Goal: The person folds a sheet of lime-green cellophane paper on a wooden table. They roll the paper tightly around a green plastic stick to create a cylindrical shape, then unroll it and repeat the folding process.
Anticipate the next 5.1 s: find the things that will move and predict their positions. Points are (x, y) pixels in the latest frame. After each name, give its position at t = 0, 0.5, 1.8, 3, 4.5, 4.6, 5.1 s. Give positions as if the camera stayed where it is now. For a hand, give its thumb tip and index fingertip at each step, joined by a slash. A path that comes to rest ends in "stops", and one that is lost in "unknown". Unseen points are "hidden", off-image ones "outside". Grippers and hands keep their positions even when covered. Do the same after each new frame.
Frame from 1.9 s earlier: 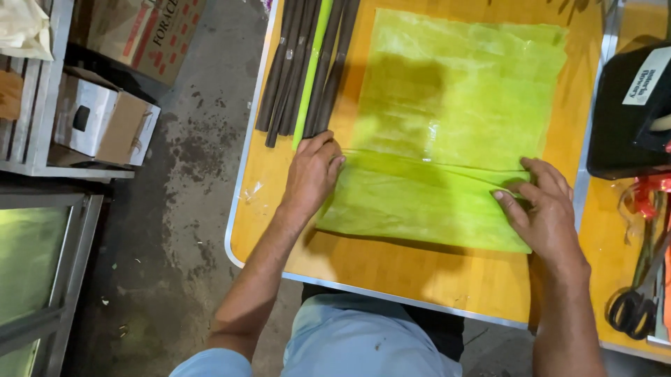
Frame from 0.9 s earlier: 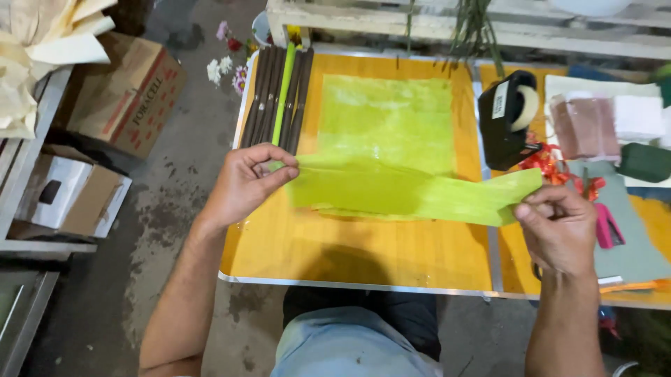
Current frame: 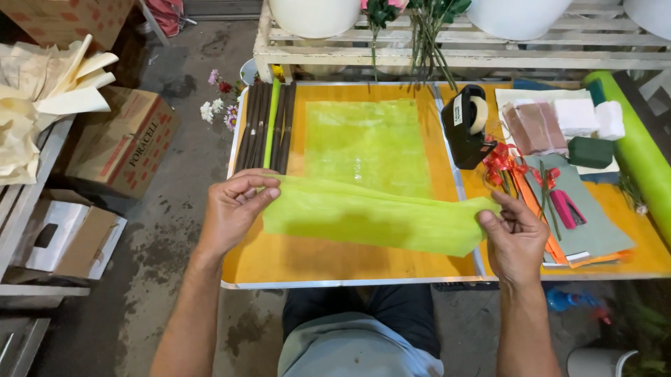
left hand: (281, 194)/(278, 181) (279, 196)/(277, 189) (298, 242)/(303, 244) (382, 245)/(376, 208) (358, 233)/(342, 202) stops
right hand: (482, 214)/(496, 197) (492, 191)/(493, 194) (431, 245)/(429, 242) (369, 220)/(369, 211) (396, 223)/(404, 206) (409, 217)/(418, 201) (383, 262)/(380, 253)

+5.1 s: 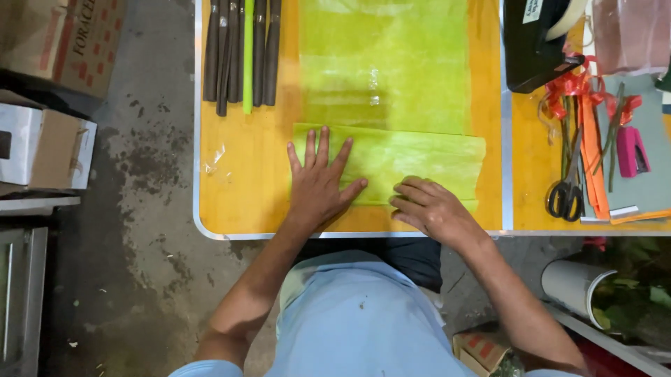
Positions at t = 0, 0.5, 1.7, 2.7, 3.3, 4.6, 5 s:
left hand: (366, 181)/(350, 141) (366, 211)/(351, 196) (325, 175)/(322, 175) (308, 177)/(289, 155) (313, 174)/(311, 170) (326, 179)/(323, 173) (318, 178)/(309, 173)
right hand: (394, 214)/(391, 203) (398, 200)/(396, 195) (430, 185)/(430, 184) (442, 191)/(450, 187) (457, 186)/(464, 179) (451, 198)/(440, 193) (425, 195)/(434, 177)

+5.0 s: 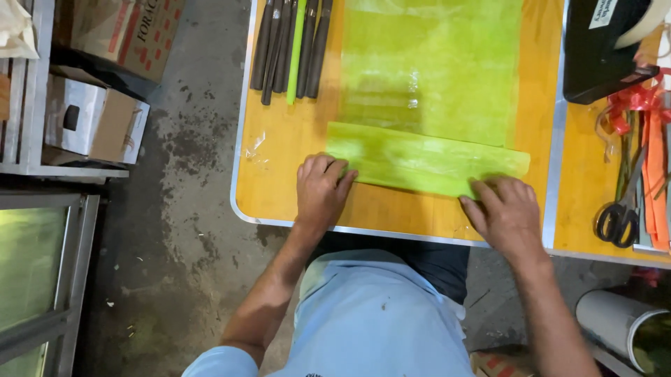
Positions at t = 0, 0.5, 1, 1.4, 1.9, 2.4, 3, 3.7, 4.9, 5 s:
left hand: (354, 172)/(346, 166) (344, 174)/(331, 147) (347, 167)/(334, 161) (333, 162)/(329, 168) (204, 153)/(211, 143) (214, 149)/(214, 128) (219, 163)/(217, 146) (225, 146)/(222, 145) (387, 318)/(401, 330) (390, 350)/(397, 349)
right hand: (462, 200)/(474, 182) (388, 193)/(383, 178) (390, 192)/(383, 176) (389, 192)/(384, 178) (388, 191)/(382, 177) (390, 188)/(384, 173) (390, 191)/(384, 175) (392, 191)/(385, 175) (395, 195)/(389, 180) (394, 195)/(389, 180)

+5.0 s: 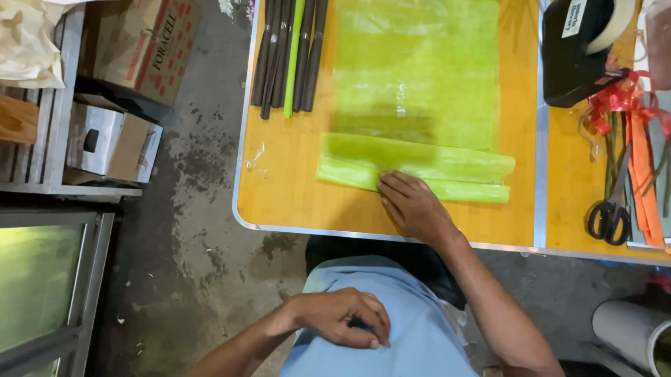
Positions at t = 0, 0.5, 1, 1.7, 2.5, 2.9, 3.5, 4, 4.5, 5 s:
left hand: (378, 346)/(386, 346) (360, 253)/(365, 249) (335, 253)/(325, 261) (366, 190)/(367, 181) (357, 183)/(355, 180) (351, 183)/(355, 179) (349, 183)/(346, 181) (344, 173)/(342, 175) stops
right hand: (382, 199)/(378, 186) (379, 199)/(374, 185) (380, 200)/(376, 186) (416, 202)/(414, 192) (443, 199)/(443, 190) (446, 196)/(445, 190) (464, 202)/(458, 196) (470, 194)/(468, 194) (481, 195)/(483, 192) (484, 199)/(490, 188)

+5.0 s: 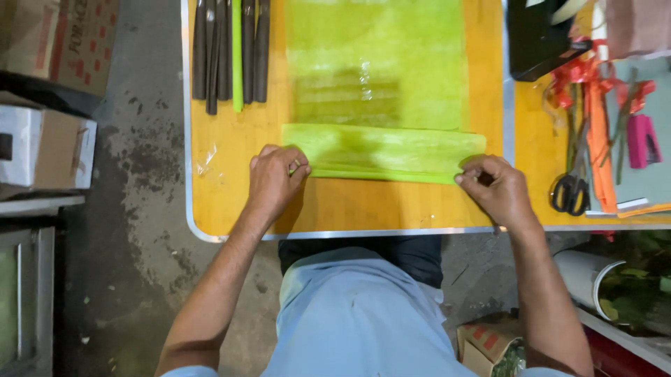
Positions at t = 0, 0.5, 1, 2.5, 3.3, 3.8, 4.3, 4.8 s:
narrow lime-green paper strip: (383, 154) (384, 154) (382, 151) (379, 157) (376, 168) (384, 110) (380, 162) (381, 163)
stack of large lime-green sheets: (376, 60) (376, 60) (376, 60) (376, 60) (376, 60) (379, 26) (361, 59) (367, 59)
left hand: (307, 172)/(304, 167) (316, 176)/(313, 180) (313, 176)/(314, 172) (317, 176)/(317, 175) (323, 185)/(323, 183) (320, 124)/(322, 126) (324, 180)/(323, 174) (328, 178)/(323, 173)
right hand: (457, 182)/(462, 171) (439, 187)/(438, 177) (438, 179)/(441, 179) (432, 176)/(435, 178) (431, 182)/(428, 182) (431, 129)/(429, 128) (435, 185)/(429, 181) (431, 191)/(426, 188)

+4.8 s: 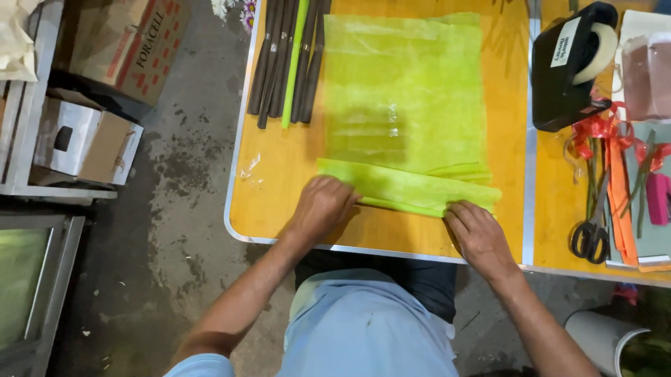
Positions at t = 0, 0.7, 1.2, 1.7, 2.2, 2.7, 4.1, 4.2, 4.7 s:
narrow lime-green paper strip: (407, 190) (398, 205) (397, 199) (394, 204) stops
stack of large lime-green sheets: (405, 96) (423, 77) (416, 94) stops
left hand: (357, 197)/(352, 192) (394, 130)/(407, 111) (386, 224)/(391, 214) (365, 218)/(365, 216) (364, 220)/(367, 217) (369, 216)/(365, 217) (324, 212)/(332, 217) (322, 213)/(331, 217) (340, 221)/(337, 214)
right hand: (451, 222)/(447, 218) (450, 235)/(444, 226) (442, 233)/(437, 223) (449, 230)/(440, 226) (446, 227)/(445, 229) (446, 227)/(447, 230) (463, 223)/(464, 218) (468, 222)/(467, 218) (453, 230)/(448, 227)

